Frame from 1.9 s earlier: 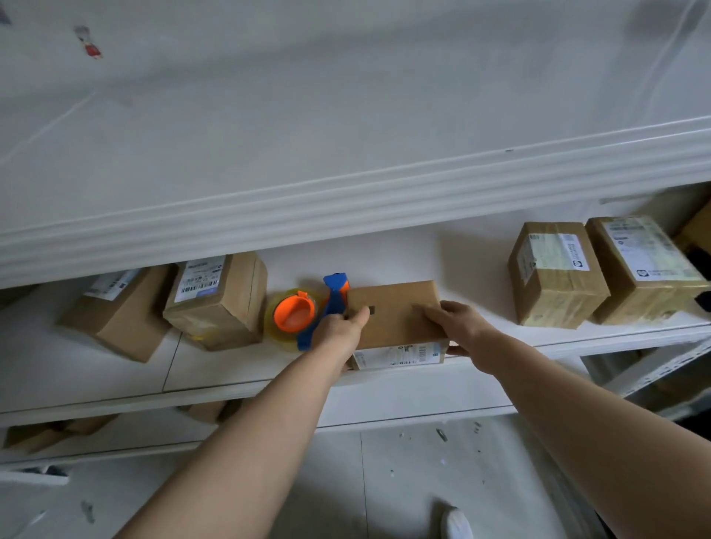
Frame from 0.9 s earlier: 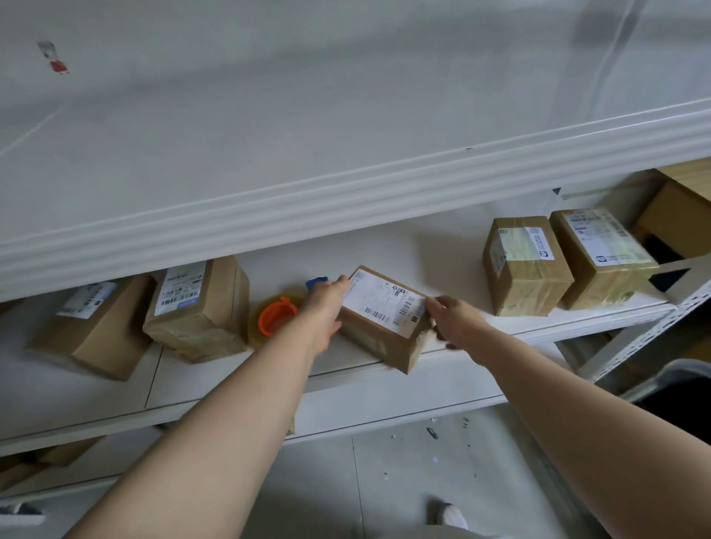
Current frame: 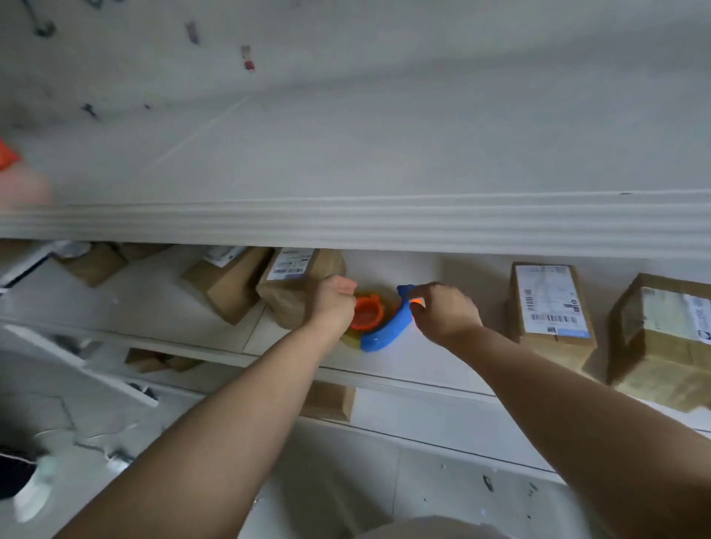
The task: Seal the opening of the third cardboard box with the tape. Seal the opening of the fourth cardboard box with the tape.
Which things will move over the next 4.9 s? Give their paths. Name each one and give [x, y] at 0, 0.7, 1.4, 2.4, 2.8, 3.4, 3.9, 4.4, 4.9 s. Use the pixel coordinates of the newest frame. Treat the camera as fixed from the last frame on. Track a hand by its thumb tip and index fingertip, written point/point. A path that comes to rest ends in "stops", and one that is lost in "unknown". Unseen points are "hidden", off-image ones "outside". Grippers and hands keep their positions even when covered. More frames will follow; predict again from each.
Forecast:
cardboard box with yellow tape strip: [295, 283] [279, 286] [215, 292] [410, 311] [391, 303] [403, 304] [403, 318] [395, 316] [410, 306]
blue and orange tape dispenser: [375, 317] [374, 313] [330, 297] stops
left hand: [346, 301]/[355, 287] [310, 284]/[275, 261] [202, 288]/[176, 259] [395, 339]/[381, 286] [378, 285]/[365, 263] [375, 308]/[364, 285] [398, 311]/[368, 289] [365, 292]/[369, 291] [378, 329]/[374, 286]
right hand: [418, 304]/[404, 293] [359, 335]/[363, 310] [302, 301]/[312, 282] [433, 291]/[447, 278] [422, 291]/[423, 282] [416, 283]/[453, 293] [449, 337]/[450, 320] [418, 323]/[440, 313] [438, 339]/[449, 298]

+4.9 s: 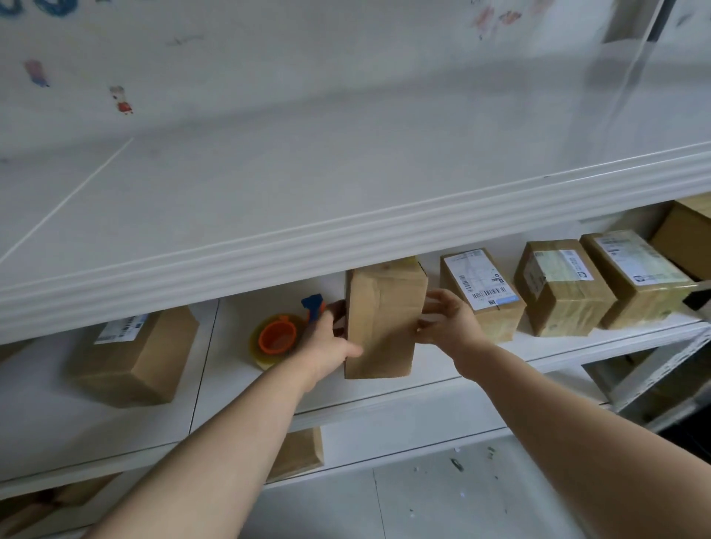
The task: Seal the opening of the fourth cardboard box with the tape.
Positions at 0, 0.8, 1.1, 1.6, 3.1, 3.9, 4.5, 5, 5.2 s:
cardboard box with yellow tape strip: [384, 318] [375, 330] [381, 326] [375, 324] [368, 326] [370, 333] stops
blue and orange tape dispenser: [284, 335] [284, 335] [284, 335] [293, 336] [300, 346] [283, 336] [268, 348] [236, 518] outside
left hand: [361, 349]/[340, 309] [357, 303]/[351, 302] [345, 286]/[342, 286] [285, 326]/[292, 318] [305, 323]/[323, 287] [290, 346]/[293, 327] [266, 347]/[269, 330] outside/[234, 473] outside/[253, 503]
right hand: [418, 341]/[415, 300] [413, 299]/[423, 305] [399, 296]/[419, 308] [424, 298]/[431, 275] [347, 333]/[376, 282] [327, 315]/[299, 308] [338, 371]/[315, 372] [352, 409]/[339, 426] [351, 411]/[328, 452]

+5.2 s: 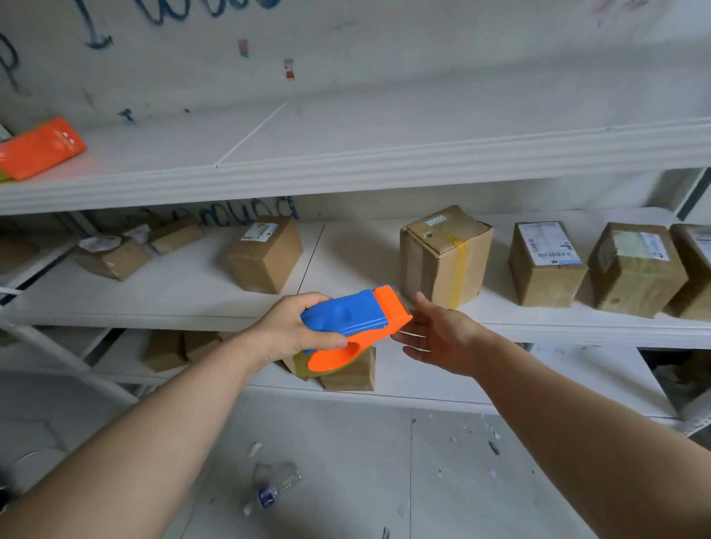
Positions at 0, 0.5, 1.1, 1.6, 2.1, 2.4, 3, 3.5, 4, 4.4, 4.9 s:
blue and orange tape dispenser: [347, 329] [366, 307] [366, 273] [377, 262] [376, 253] [373, 253] [355, 239] [322, 242] [334, 239] [330, 236] [334, 249]
left hand: [347, 346]/[344, 319] [356, 343]/[360, 280] [361, 301]/[363, 260] [356, 289]/[355, 269] [355, 278]/[355, 259] [355, 276]/[351, 261] [336, 263]/[343, 235] [299, 264]/[311, 236] [313, 262]/[322, 238] [308, 258]/[320, 233] [312, 266]/[323, 247]
right hand: [415, 295]/[393, 317] [415, 291]/[410, 298] [451, 251]/[450, 259] [486, 226]/[485, 235] [482, 224]/[477, 230] [482, 235]/[476, 239] [475, 226]/[478, 235] [480, 222]/[483, 225] [489, 221]/[489, 227] [483, 226]/[486, 236] [477, 239]/[481, 247]

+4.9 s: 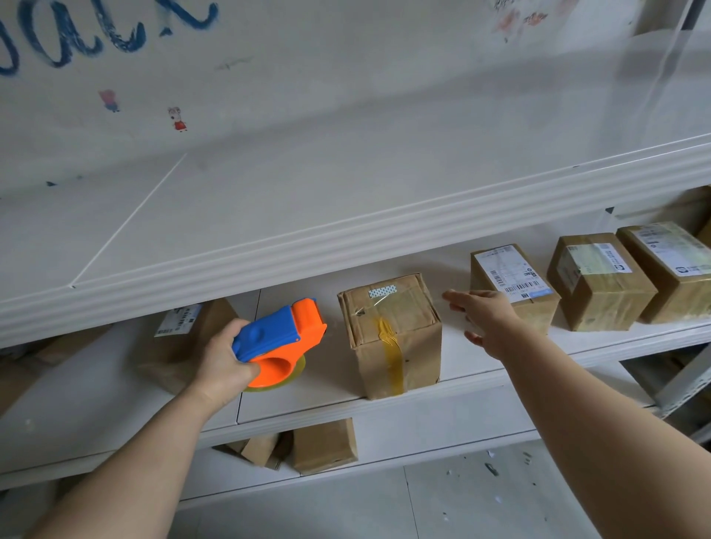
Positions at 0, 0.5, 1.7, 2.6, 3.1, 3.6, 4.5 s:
cardboard box with yellow tape strip: [391, 335] [391, 335] [380, 330] [398, 362] [398, 356] [397, 354] [404, 350]
blue and orange tape dispenser: [276, 345] [290, 353] [277, 347] [378, 320] [268, 342] [280, 352] [286, 351]
left hand: [252, 369]/[262, 341] [268, 381]/[276, 350] [261, 375]/[263, 346] [337, 336]/[344, 292] [230, 361]/[231, 324] [247, 366]/[251, 343] [249, 368]/[252, 345]
right hand: [442, 292]/[446, 297] [426, 304]/[428, 316] [356, 351]/[335, 269] [429, 376]/[431, 277] [429, 373]/[423, 282] [431, 369]/[424, 281] [345, 371]/[330, 303]

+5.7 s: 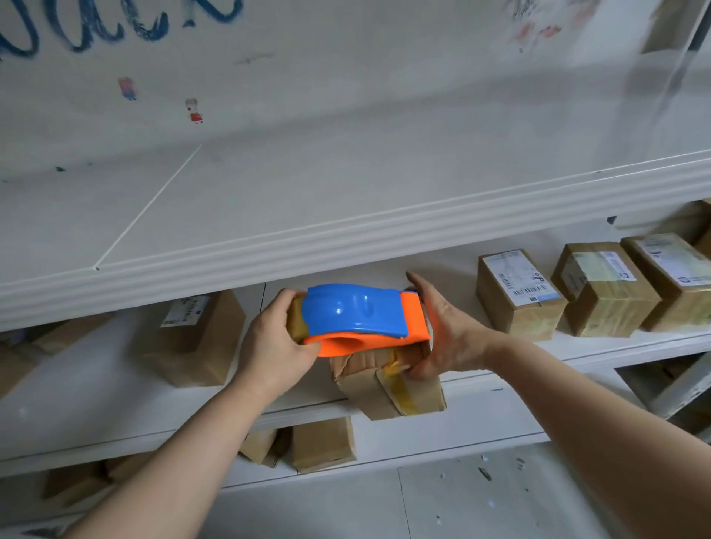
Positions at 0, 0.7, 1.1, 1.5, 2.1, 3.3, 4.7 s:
cardboard box with yellow tape strip: [389, 365] [395, 356] [397, 355] [401, 352] [407, 349] [353, 345] [380, 355]
blue and orange tape dispenser: [355, 320] [269, 344] [286, 338] [290, 332] [295, 334] [262, 327] [254, 353]
left hand: [319, 338]/[315, 301] [238, 361]/[235, 328] [251, 352]/[249, 326] [250, 342]/[249, 317] [252, 346]/[252, 321] [224, 342]/[218, 300] [217, 367]/[211, 332]
right hand: [408, 375]/[410, 274] [424, 378]/[412, 289] [404, 381]/[398, 279] [377, 400]/[377, 294] [363, 366]/[352, 287] [377, 367]/[391, 277] [392, 380]/[372, 287]

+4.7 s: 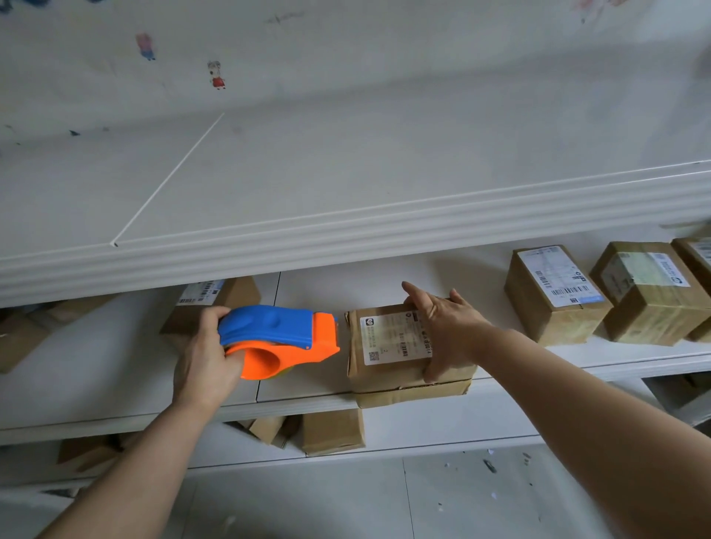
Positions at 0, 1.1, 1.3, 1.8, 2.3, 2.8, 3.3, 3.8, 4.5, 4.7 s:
cardboard box with yellow tape strip: [408, 351] [420, 346] [367, 347] [417, 358] [416, 358] [423, 353] [411, 349] [403, 369] [402, 358] [401, 358]
blue and orange tape dispenser: [274, 340] [296, 346] [288, 323] [290, 333] [276, 348] [304, 342] [298, 332] [402, 324] [255, 330] [263, 338]
left hand: [236, 353]/[231, 316] [258, 357]/[252, 320] [246, 343]/[233, 299] [253, 340]/[246, 295] [233, 356]/[234, 313] [257, 349]/[260, 311] [247, 339]/[246, 297] [363, 325]/[369, 273] [219, 341]/[216, 310] [233, 343]/[229, 321]
right hand: [419, 379]/[402, 278] [363, 374]/[353, 293] [353, 376]/[368, 264] [441, 399]/[437, 305] [447, 395]/[438, 312] [394, 415]/[382, 304] [403, 372]/[380, 268] [425, 389]/[440, 279] [433, 385]/[434, 288] [432, 384]/[432, 288]

